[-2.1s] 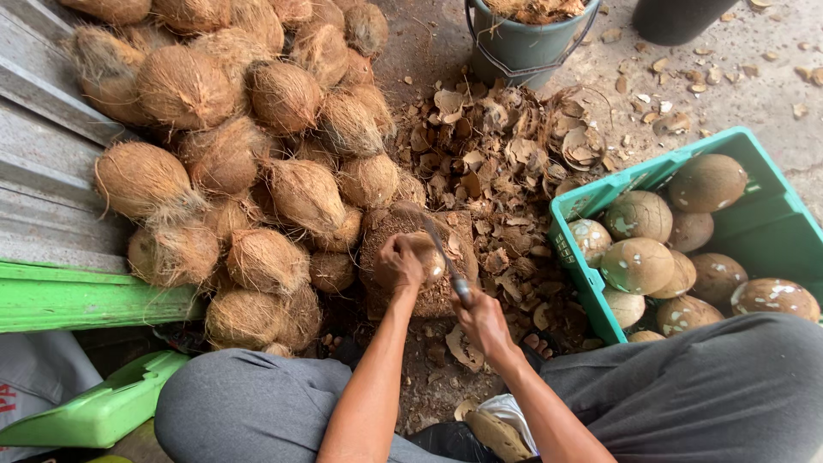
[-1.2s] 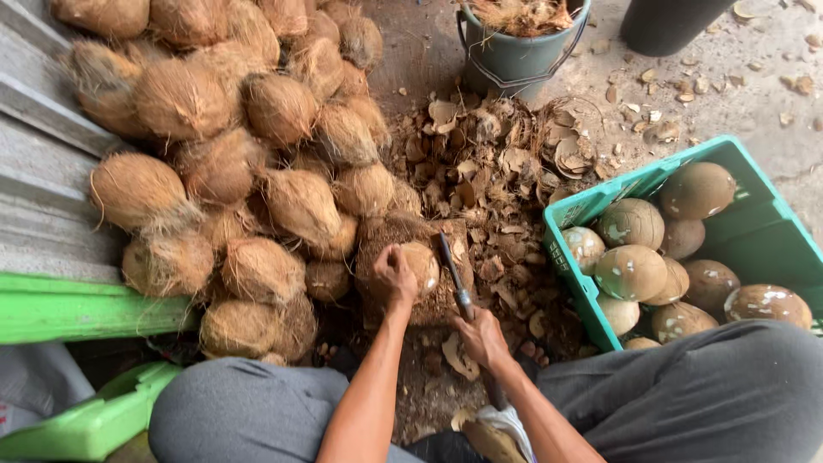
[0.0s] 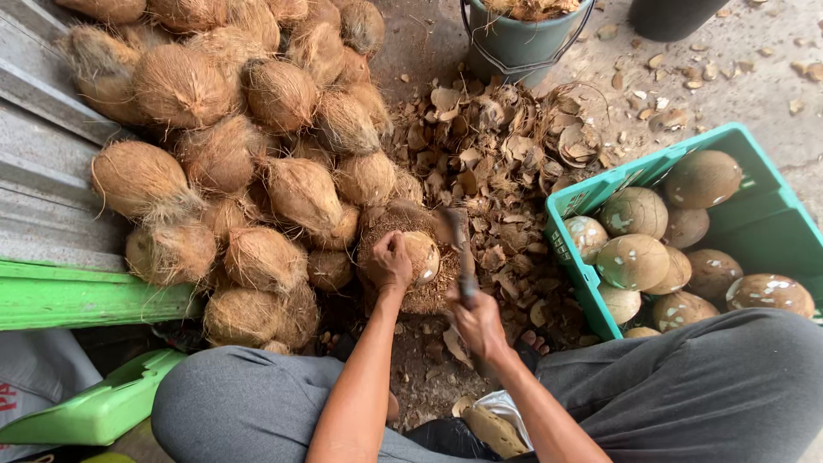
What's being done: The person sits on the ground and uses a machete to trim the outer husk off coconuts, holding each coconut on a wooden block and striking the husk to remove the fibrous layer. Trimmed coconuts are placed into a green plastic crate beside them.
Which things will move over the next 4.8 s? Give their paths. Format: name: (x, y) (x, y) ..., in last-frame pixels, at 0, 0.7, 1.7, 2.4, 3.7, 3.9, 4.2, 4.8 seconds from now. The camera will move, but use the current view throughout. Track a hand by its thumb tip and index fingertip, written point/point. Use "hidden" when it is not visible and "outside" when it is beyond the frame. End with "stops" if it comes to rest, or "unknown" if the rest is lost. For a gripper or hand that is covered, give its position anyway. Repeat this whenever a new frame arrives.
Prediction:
machete: (465, 269) (464, 266) (457, 286) (451, 283) (468, 256) (456, 281) (465, 267) (473, 261)
left hand: (397, 233)/(404, 249) (400, 239)/(404, 243) (413, 243)/(396, 244) (393, 230)/(400, 241) (399, 234)/(403, 244) (396, 233)/(401, 242) (393, 233)/(398, 240) (413, 236)/(401, 231)
right hand: (450, 296)/(449, 306) (452, 295)/(467, 311) (448, 310)/(460, 327) (446, 313)/(442, 315) (457, 288)/(462, 304) (449, 307)/(461, 319) (451, 288)/(459, 308) (459, 293)/(465, 307)

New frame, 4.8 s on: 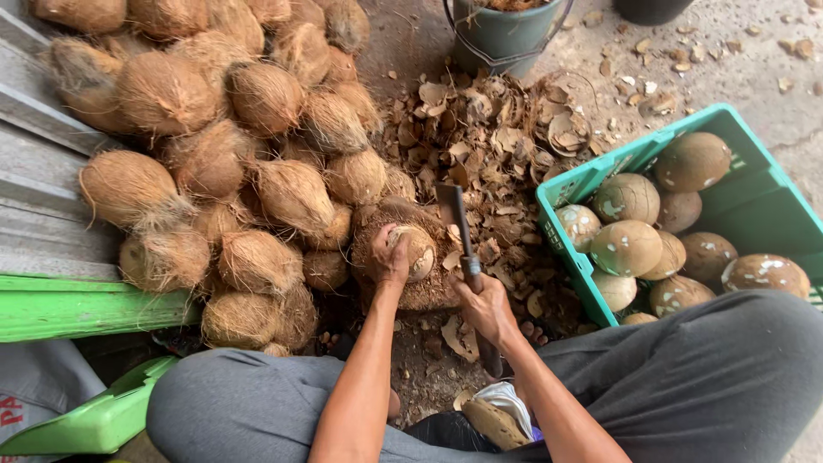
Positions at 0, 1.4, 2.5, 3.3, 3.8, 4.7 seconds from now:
machete: (468, 252) (451, 273) (526, 236) (529, 237) (488, 245) (479, 255)
partly shelled coconut: (410, 252) (408, 254) (393, 247) (405, 253) (415, 249) (415, 254)
left hand: (408, 231)/(396, 226) (396, 228)/(397, 233) (399, 237)/(373, 223) (410, 243)/(395, 228) (400, 223)/(404, 238) (401, 231)/(404, 240)
right hand: (455, 285)/(462, 298) (444, 301)/(451, 312) (502, 257)/(506, 267) (507, 255)/(515, 268) (472, 279)/(475, 297) (456, 284)/(454, 298)

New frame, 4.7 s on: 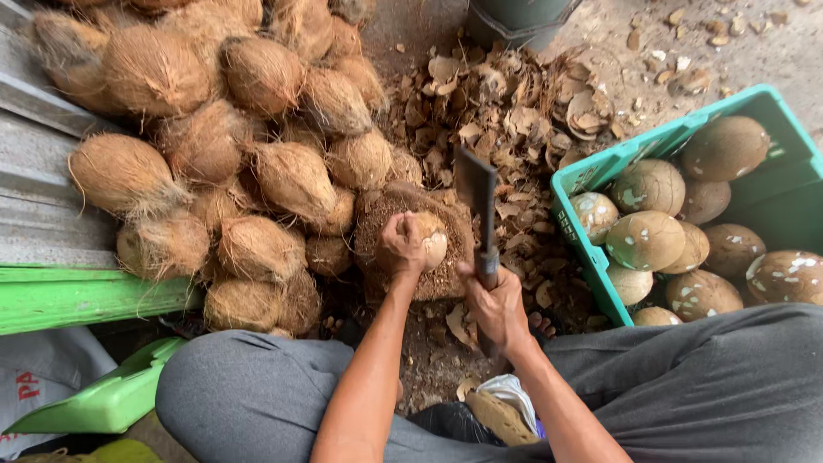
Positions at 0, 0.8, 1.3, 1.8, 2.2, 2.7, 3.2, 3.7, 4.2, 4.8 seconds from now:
machete: (487, 244) (462, 259) (466, 257) (472, 257) (474, 249) (479, 239) (486, 247) (456, 256) (475, 238) (465, 256)
right hand: (463, 274)/(461, 288) (450, 277)/(460, 296) (461, 281)/(463, 290) (461, 281)/(467, 296) (466, 276)/(478, 280) (459, 275)/(461, 288) (459, 271)/(466, 293) (451, 284)/(455, 294) (463, 269)/(467, 280) (453, 279)/(459, 292)

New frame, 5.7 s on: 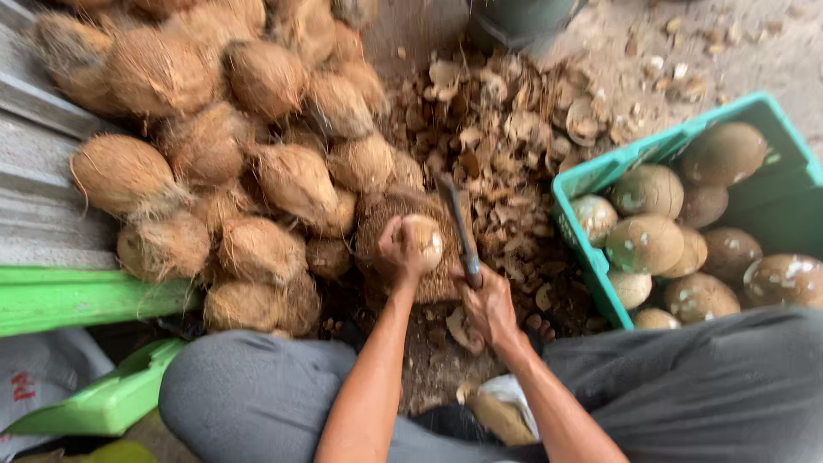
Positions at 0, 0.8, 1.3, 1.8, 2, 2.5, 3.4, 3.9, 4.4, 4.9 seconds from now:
machete: (468, 248) (463, 254) (461, 262) (455, 266) (460, 261) (446, 262) (462, 253) (459, 257) (472, 245) (467, 237)
left hand: (431, 229)/(412, 220) (403, 223)/(398, 223) (397, 224)/(396, 223) (411, 227)/(395, 226) (405, 223)/(389, 221) (402, 214)/(391, 220) (397, 210)/(401, 226) (403, 203)/(405, 214) (402, 211)/(404, 227) (396, 210)/(395, 225)
right hand: (457, 276)/(461, 290) (455, 284)/(464, 297) (454, 289)/(465, 306) (451, 296)/(456, 304) (454, 290)/(457, 295) (442, 288)/(450, 300) (448, 280)/(452, 291) (448, 277)/(458, 297) (455, 274)/(460, 290) (456, 266)/(464, 283)

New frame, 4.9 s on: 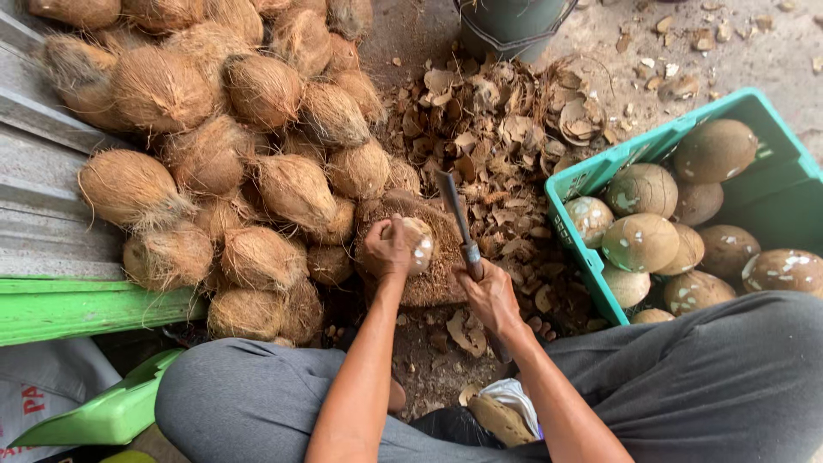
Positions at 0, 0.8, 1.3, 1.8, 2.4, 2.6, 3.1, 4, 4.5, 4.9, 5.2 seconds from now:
machete: (467, 240) (456, 260) (461, 263) (478, 242) (506, 238) (488, 237) (470, 253) (484, 229) (480, 244) (486, 247) (489, 240)
left hand: (396, 215)/(396, 230) (402, 224)/(388, 227) (407, 229)/(395, 229) (403, 229)/(382, 229) (388, 225)/(379, 241) (380, 225)/(379, 240) (374, 226)/(366, 241) (377, 206)/(394, 226) (395, 212)/(404, 228) stops
right hand: (456, 269)/(465, 286) (453, 284)/(454, 295) (463, 294)/(466, 300) (469, 270)/(475, 278) (492, 262)/(497, 274) (472, 270)/(472, 280) (481, 279)/(479, 281) (471, 270)/(475, 265) (456, 269)/(461, 283) (456, 269)/(456, 286) (460, 266)/(469, 288)

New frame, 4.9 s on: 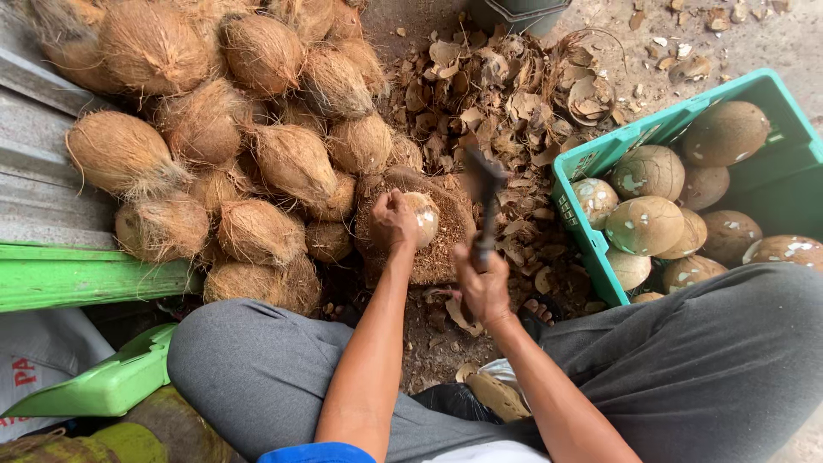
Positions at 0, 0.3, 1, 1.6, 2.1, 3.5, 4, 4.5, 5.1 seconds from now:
machete: (487, 226) (491, 220) (464, 223) (446, 235) (449, 234) (457, 228) (454, 242) (452, 248) (455, 241)
right hand: (456, 248)/(456, 265) (460, 245)/(468, 268) (447, 254)/(455, 269) (444, 254)/(452, 268) (451, 253)/(463, 265) (448, 262)/(452, 269) (450, 270)/(446, 273) (445, 275)/(453, 285) (453, 269)/(451, 274)

